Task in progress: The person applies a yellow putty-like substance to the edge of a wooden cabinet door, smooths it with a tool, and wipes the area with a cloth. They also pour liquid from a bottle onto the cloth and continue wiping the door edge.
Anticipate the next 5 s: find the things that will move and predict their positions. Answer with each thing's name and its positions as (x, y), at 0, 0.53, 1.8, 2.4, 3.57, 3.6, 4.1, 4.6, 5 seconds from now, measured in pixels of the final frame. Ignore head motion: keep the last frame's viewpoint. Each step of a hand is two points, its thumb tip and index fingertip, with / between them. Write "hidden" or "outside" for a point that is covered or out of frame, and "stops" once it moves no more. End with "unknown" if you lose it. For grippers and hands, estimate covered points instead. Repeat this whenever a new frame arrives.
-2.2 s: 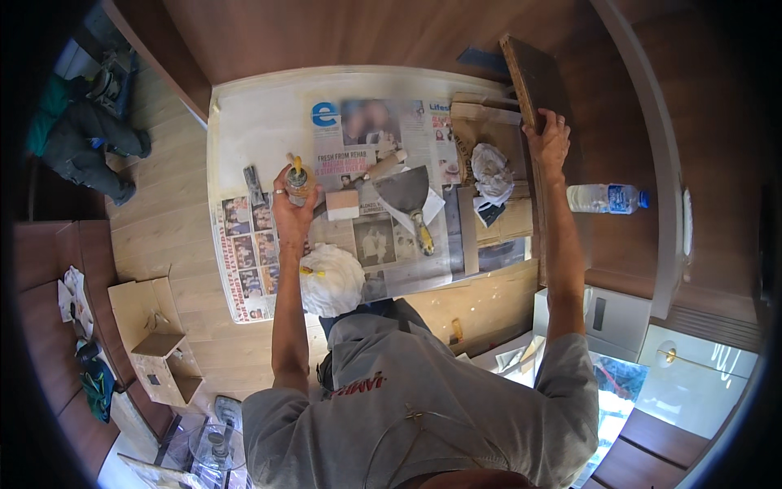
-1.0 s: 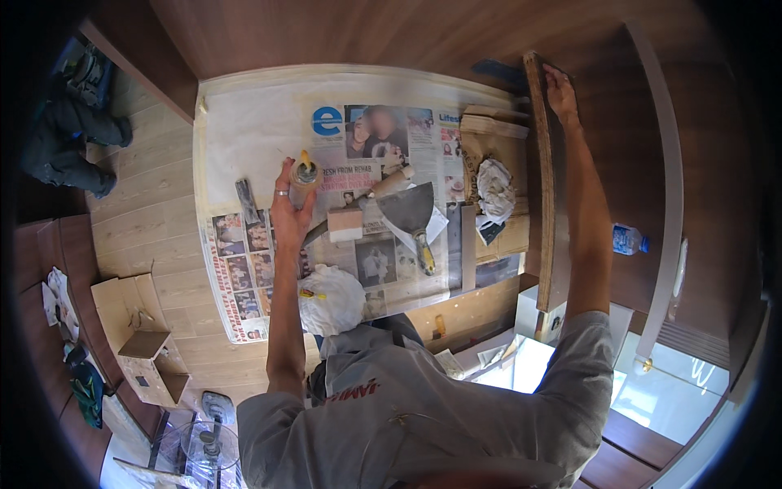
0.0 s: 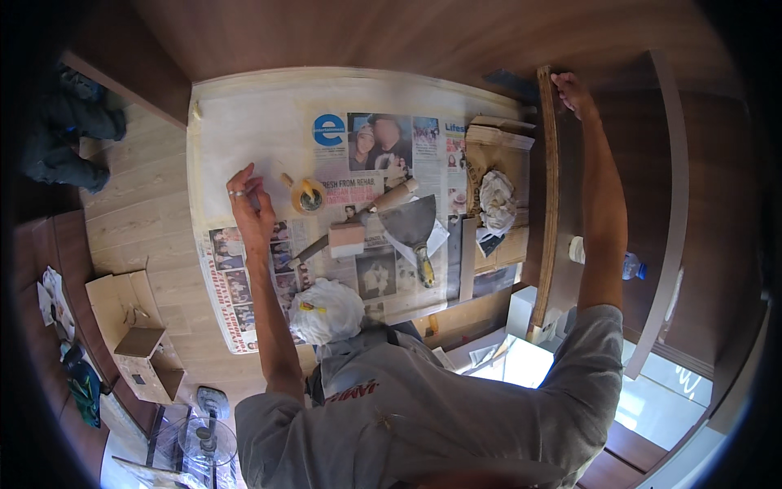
stained white cloth: (496, 202) (496, 202) (496, 202) (496, 202) (503, 207) (501, 216) (440, 258) (390, 263) (402, 256)
stained cardboard sheet: (497, 194) (497, 194) (497, 194) (497, 194) (497, 194) (497, 194) (497, 194) (490, 190) (466, 187)
left hand: (259, 193)/(253, 167) (252, 154)/(248, 140) (253, 147)/(247, 134) (257, 142)/(255, 130) (429, 265)/(427, 247) (442, 263)/(438, 245) (432, 247)/(434, 242) (378, 260)/(379, 241) (387, 248)/(391, 235)
right hand: (549, 75)/(553, 80) (550, 74)/(555, 82) (551, 70)/(549, 77) (496, 185)/(486, 173) (509, 223)/(506, 216) (510, 231)/(508, 223) (503, 260)/(505, 257) (496, 236)/(492, 240) (480, 252)/(477, 256)

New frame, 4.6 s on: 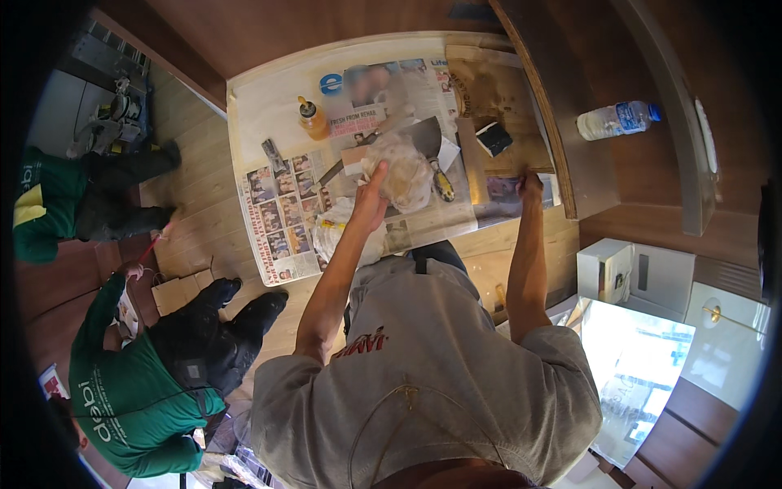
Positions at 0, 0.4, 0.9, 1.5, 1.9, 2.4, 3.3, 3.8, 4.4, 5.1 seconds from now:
stained white cloth: (400, 174) (409, 165) (472, 149) (489, 135) (492, 136) (492, 125) (479, 135) (476, 137) (481, 102) (522, 96)
clear plastic bottle with blue cap: (617, 120) (617, 120) (617, 120) (617, 120) (609, 114) (533, 140) (528, 144) (524, 143) (513, 147) (524, 163)
stained cardboard sheet: (499, 112) (479, 120) (470, 109) stops
left hand: (382, 165)/(390, 161) (389, 155)/(400, 154) (453, 123)/(467, 125) (487, 129)/(489, 124) (492, 132)/(493, 129) (482, 107)/(495, 105) (467, 107)/(485, 121) (466, 108)/(487, 116) (472, 84)/(480, 88) (519, 78)/(518, 79)
right hand: (527, 165)/(523, 170) (513, 182)/(510, 186) (506, 166)/(501, 158) (604, 143)/(632, 151) (598, 109)/(619, 103) (521, 154)/(536, 127) (518, 155)/(519, 132) (517, 155)/(518, 135) (501, 151)/(515, 139) (513, 165)/(526, 156)

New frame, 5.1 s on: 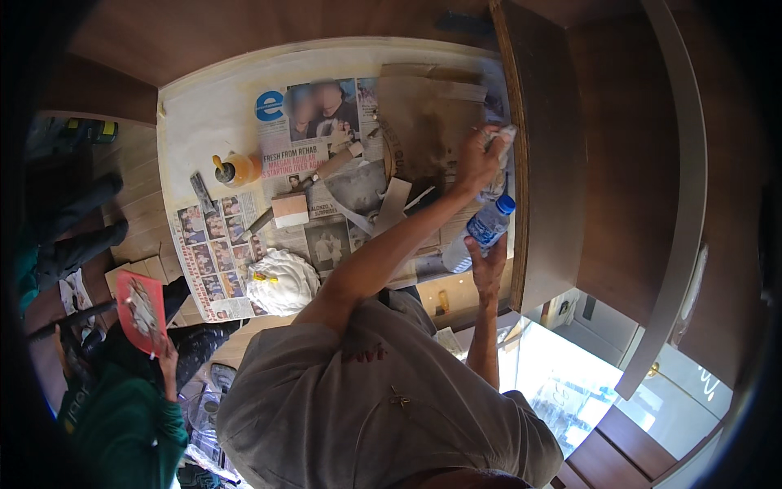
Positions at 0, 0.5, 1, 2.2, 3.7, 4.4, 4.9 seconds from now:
stained white cloth: (500, 153) (497, 147) (492, 138) (490, 157) (497, 88) (490, 97) (493, 87)
clear plastic bottle with blue cap: (480, 232) (476, 232) (486, 223) (344, 90) (331, 103) stops
left hand: (502, 131)/(501, 129) (507, 129)/(507, 125) (497, 115)/(498, 114) (490, 145)/(489, 143) (501, 67)/(500, 62) (498, 69)/(500, 66) (494, 57)/(493, 54)
right hand: (467, 237)/(485, 222) (457, 241)/(483, 222) (467, 225)/(494, 212) (330, 117)/(346, 81) (555, 88)/(565, 88) stops

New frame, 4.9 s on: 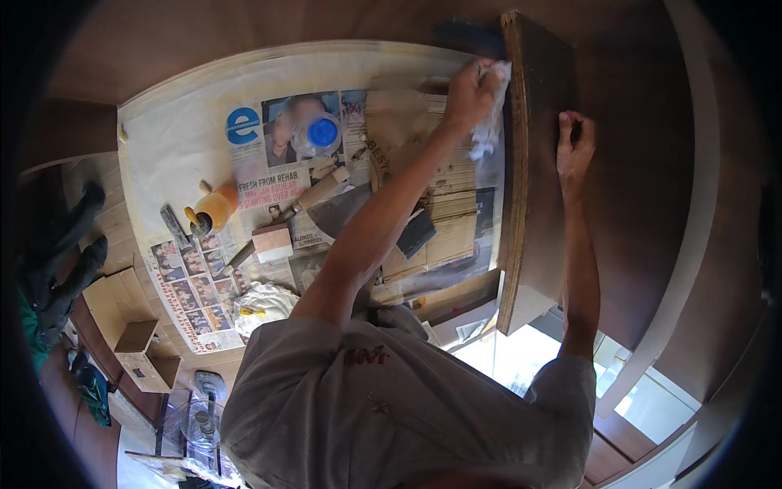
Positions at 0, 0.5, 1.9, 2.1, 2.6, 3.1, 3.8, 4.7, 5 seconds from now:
stained white cloth: (492, 108) (485, 111) (502, 67) (489, 121) (492, 136) (490, 144) (506, 125) (450, 219) (454, 252)
left hand: (498, 76)/(496, 70) (489, 85)/(487, 83) (508, 41)/(505, 38) (507, 89)/(505, 85) (511, 109)/(512, 105) (504, 127)/(505, 124) (515, 119)/(513, 115) (457, 180)/(463, 167) (439, 215)/(447, 208)
right hand: (563, 113)/(568, 114) (562, 113)/(567, 116) (560, 115)/(567, 117) (558, 114)/(565, 114) (557, 112)/(565, 114) (557, 111)/(565, 112) (560, 112)/(565, 114) (473, 211)/(470, 197) (477, 258)/(486, 251)

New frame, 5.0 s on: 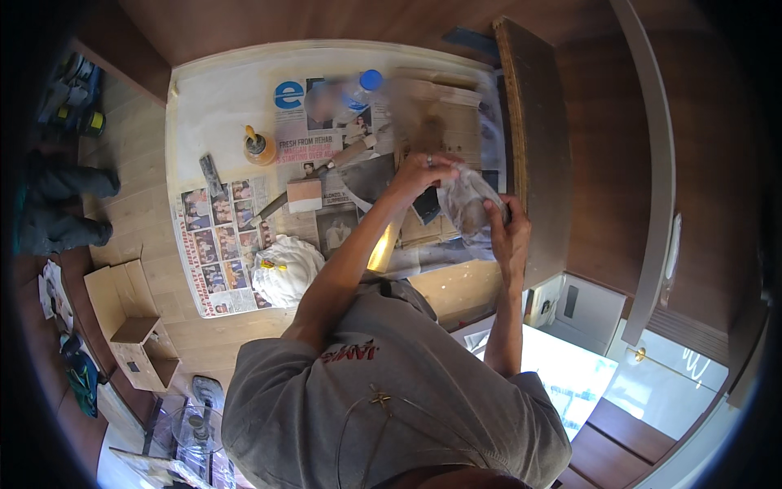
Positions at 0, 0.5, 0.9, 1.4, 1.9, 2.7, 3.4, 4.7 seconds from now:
stained white cloth: (468, 203) (495, 241) (456, 217) (459, 205) (471, 176) (501, 111) (506, 135) (484, 185)
left hand: (454, 170)/(459, 167) (415, 193)/(435, 190) (419, 193)/(426, 190) (439, 195)/(440, 182) (470, 199)/(458, 161) (502, 119)/(505, 109) (504, 144)/(507, 133) (492, 173)/(497, 164)
right hand: (488, 204)/(496, 201) (522, 227)/(522, 228) (477, 208)/(475, 209) (481, 198)/(474, 196) (483, 182)/(474, 175) (557, 157)/(562, 157) (556, 154)/(560, 157) (555, 151)/(559, 152)

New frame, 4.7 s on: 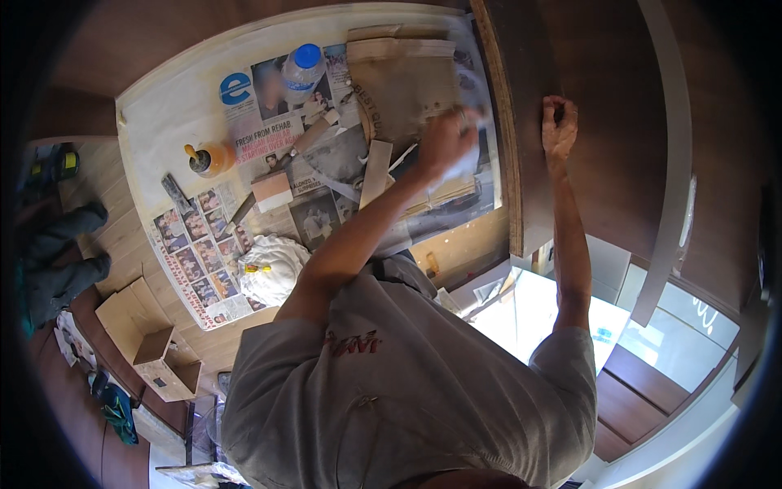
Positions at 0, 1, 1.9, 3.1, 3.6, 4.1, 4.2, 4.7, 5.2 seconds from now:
stained white cloth: (468, 147) (367, 187) (337, 225) stops
black sandpaper block: (418, 172) (418, 172) (434, 221) (494, 116) (492, 110) (492, 92) (487, 62) (490, 74) (481, 51)
left hand: (476, 131)/(481, 120) (374, 162)/(364, 153) (430, 225)/(428, 204) (486, 111)/(473, 96) (487, 106)/(470, 90) (485, 85)/(465, 69) (484, 66)/(461, 52) (478, 55)/(457, 42) (478, 44)/(457, 34)
right hand: (547, 98)/(552, 99) (462, 148)/(472, 120) (438, 251)/(466, 204) (547, 131)/(547, 117) (545, 134)/(545, 120) (546, 138)/(546, 125) stops

